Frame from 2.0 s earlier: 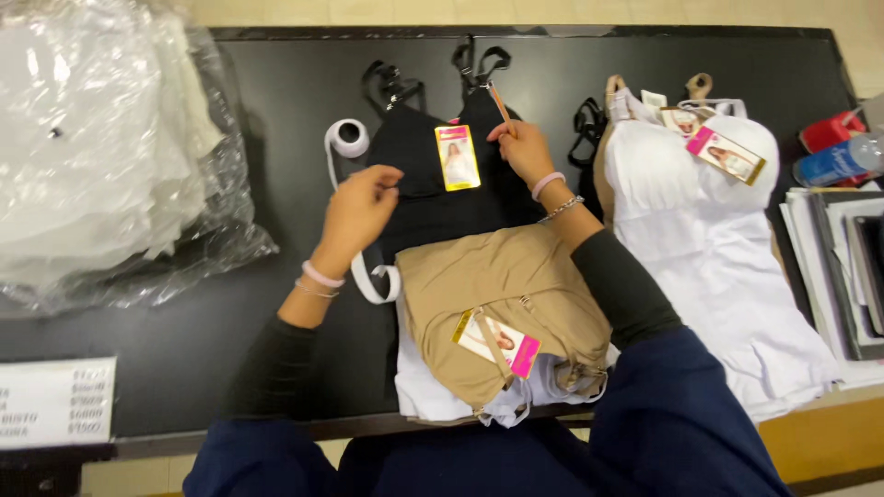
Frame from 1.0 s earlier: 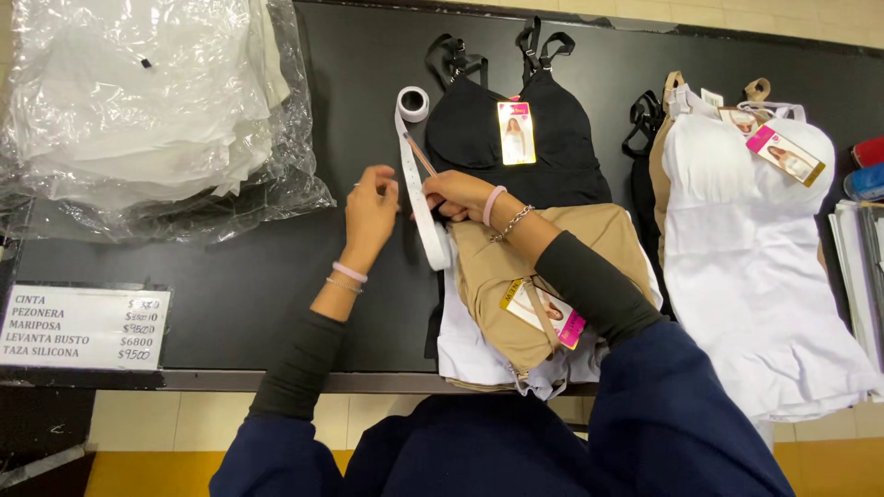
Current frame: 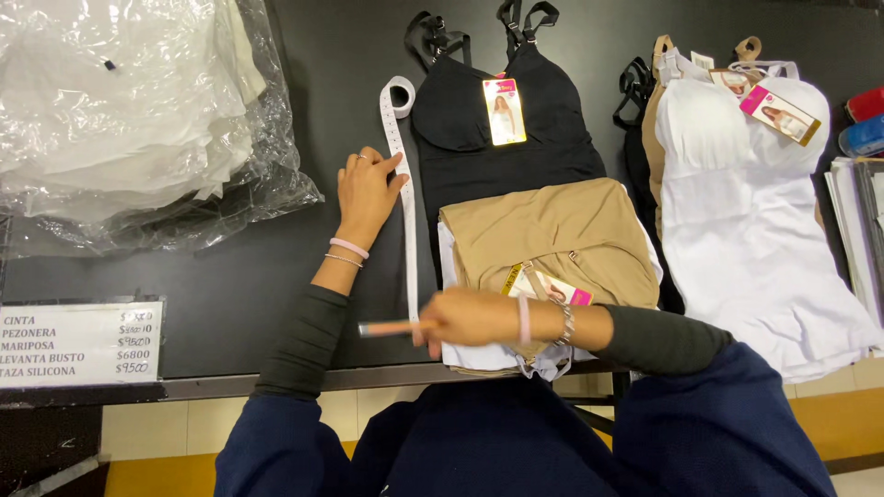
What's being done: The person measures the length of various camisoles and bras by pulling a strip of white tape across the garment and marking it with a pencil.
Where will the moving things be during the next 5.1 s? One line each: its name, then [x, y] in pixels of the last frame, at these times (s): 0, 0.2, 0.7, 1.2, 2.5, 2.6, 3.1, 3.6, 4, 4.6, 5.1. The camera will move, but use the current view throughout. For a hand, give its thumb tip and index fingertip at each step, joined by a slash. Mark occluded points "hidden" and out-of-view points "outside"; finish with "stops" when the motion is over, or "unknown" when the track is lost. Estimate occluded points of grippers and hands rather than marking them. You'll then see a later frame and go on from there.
orange pen: [394, 327] [433, 317] [439, 117] [427, 120] stops
right hand: [424, 337]/[423, 352] [456, 347]/[472, 376] [378, 128]/[394, 152] [395, 146]/[411, 147] stops

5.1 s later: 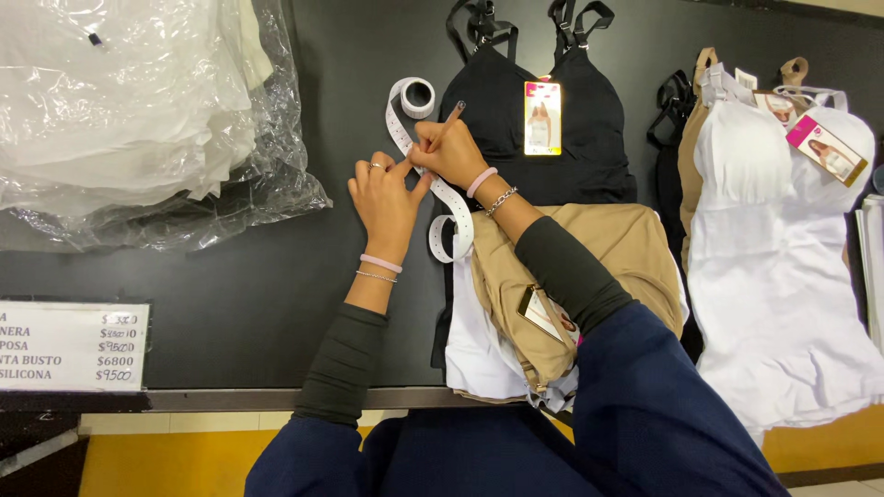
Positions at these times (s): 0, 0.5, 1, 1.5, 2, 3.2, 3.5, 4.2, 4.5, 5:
orange pen: [446, 126] [447, 125] [474, 103] [421, 115] [417, 140] [458, 207] [543, 129] [570, 96] [572, 94] [561, 95]
left hand: [428, 180]/[413, 164] [429, 181]/[414, 166] [430, 177]/[410, 157] [424, 178]/[394, 150] [410, 158]/[404, 159] [446, 162]/[447, 167] [520, 156]/[511, 159] [547, 139]/[533, 149] [544, 130]/[529, 129] [537, 131]/[527, 129]
right hand: [411, 149]/[428, 151] [410, 149]/[429, 152] [415, 134]/[434, 137] [420, 152]/[419, 152] [419, 148]/[412, 135] [464, 178]/[457, 176] [522, 160]/[524, 152] [558, 134]/[558, 136] [558, 136]/[558, 138] [546, 137]/[548, 134]

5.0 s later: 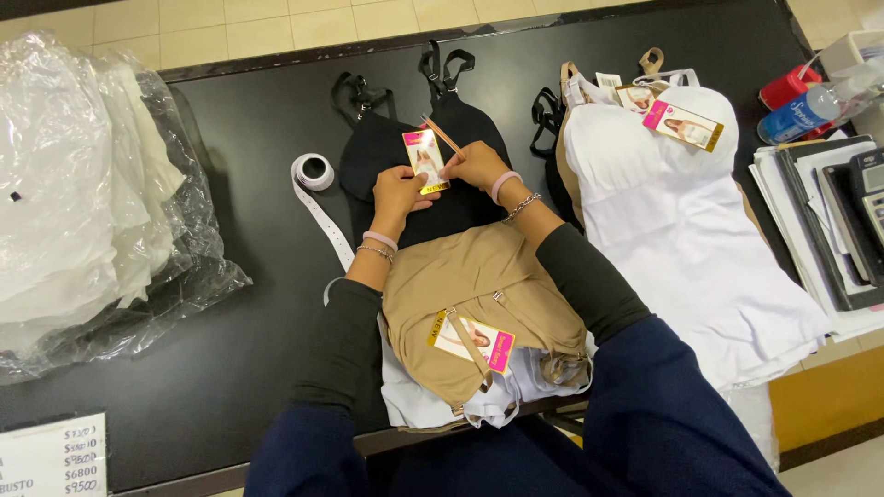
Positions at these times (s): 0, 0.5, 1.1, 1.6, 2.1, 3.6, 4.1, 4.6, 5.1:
orange pen: [443, 137] [448, 135] [441, 143] [465, 180] [543, 255] [565, 25] [442, 120] [432, 97] [388, 88]
beige camisole: [481, 301] [481, 301] [481, 301] [481, 301] [479, 287] [443, 198] [441, 196] [437, 187] [424, 189]
left hand: [424, 173]/[420, 173] [421, 174]/[419, 174] [431, 172]/[420, 173] [429, 236]/[423, 216] [415, 407]/[431, 327] [366, 60]/[374, 135] [401, 153]/[400, 133] [419, 104]/[422, 88] [395, 118]/[399, 119]
right hand: [441, 174]/[444, 171] [443, 165]/[448, 173] [437, 176]/[439, 179] [473, 189]/[473, 194] [550, 270]/[565, 250] [526, 72]/[524, 74] [456, 134]/[444, 126] [448, 124]/[433, 119] [401, 123]/[398, 118]

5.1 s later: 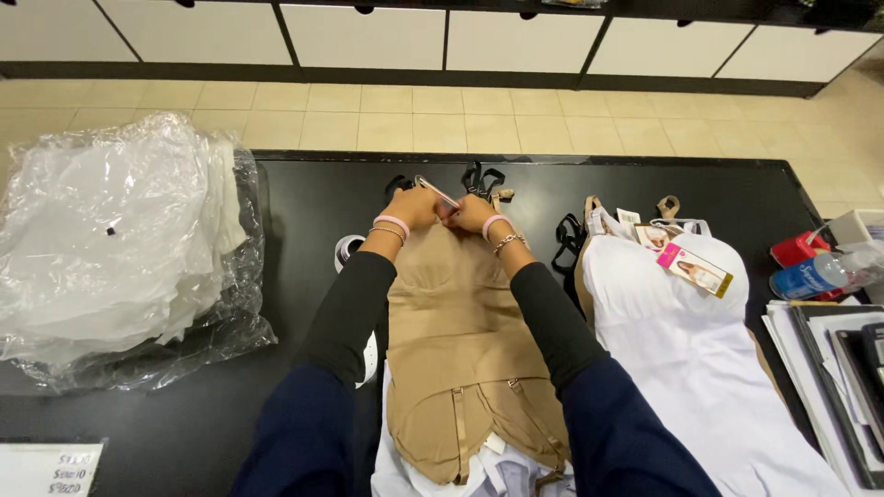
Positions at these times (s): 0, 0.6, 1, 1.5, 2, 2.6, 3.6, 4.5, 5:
orange pen: [438, 193] [490, 182] [473, 198] [491, 216] [371, 284] [358, 329] [416, 270] [394, 270] [395, 271]
beige camisole: [453, 283] [455, 283] [471, 307] [458, 304] [450, 285] stops
beige camisole's hang tag: hidden [454, 190] [475, 250] [468, 243] stops
left hand: [440, 220]/[443, 220] [452, 208]/[432, 180] [455, 306]/[465, 278] [407, 296]/[418, 289] [342, 305]/[346, 292] [350, 319]/[368, 304] [368, 324]/[373, 304] [372, 328]/[372, 313] [373, 327]/[372, 313]
right hand: [443, 223]/[442, 219] [480, 203]/[479, 205] [479, 216]/[476, 207] [483, 250]/[469, 247] [379, 306]/[374, 309] [366, 358]/[378, 358] [368, 266]/[373, 289] [362, 288]/[373, 289] [365, 288]/[375, 289]

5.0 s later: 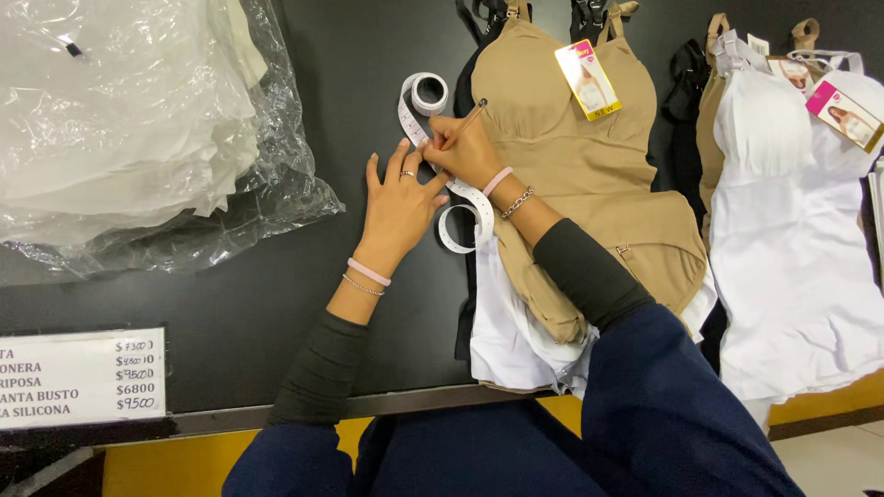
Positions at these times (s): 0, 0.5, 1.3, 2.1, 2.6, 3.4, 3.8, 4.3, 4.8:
orange pen: [464, 124] [462, 123] [460, 124] [461, 121] [461, 118] [463, 121] [460, 120] [459, 118] [489, 92]
right hand: [425, 147]/[439, 149] [425, 148]/[439, 150] [424, 146]/[439, 148] [426, 144]/[439, 148] [425, 147]/[438, 149] [423, 146]/[439, 149] [426, 145]/[440, 147] [426, 143]/[441, 147] [437, 130]/[443, 122]

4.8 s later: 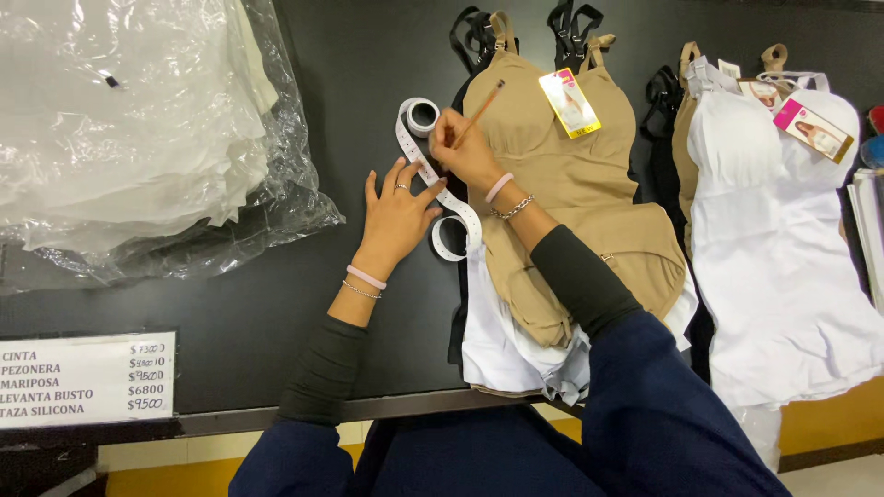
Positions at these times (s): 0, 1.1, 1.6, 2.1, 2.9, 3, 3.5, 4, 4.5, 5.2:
orange pen: [478, 113] [440, 125] [434, 149] [429, 153] [438, 171] [449, 168] [581, 97] [574, 78] [574, 86] [574, 87]
left hand: [442, 210]/[444, 185] [421, 170]/[418, 164] [418, 166]/[417, 157] [418, 170]/[417, 161] [425, 145]/[426, 152] [431, 146]/[432, 149] [561, 107]/[553, 110] [565, 108]/[539, 106] [561, 114]/[552, 107] [556, 116]/[544, 114]
right hand: [431, 148]/[436, 140] [436, 157]/[434, 143] [430, 154]/[424, 153] [423, 163]/[420, 144] [440, 151]/[433, 151] [448, 150]/[443, 149] [572, 115]/[573, 111] [581, 106]/[581, 108] [576, 111]/[585, 120] [563, 118]/[582, 115]

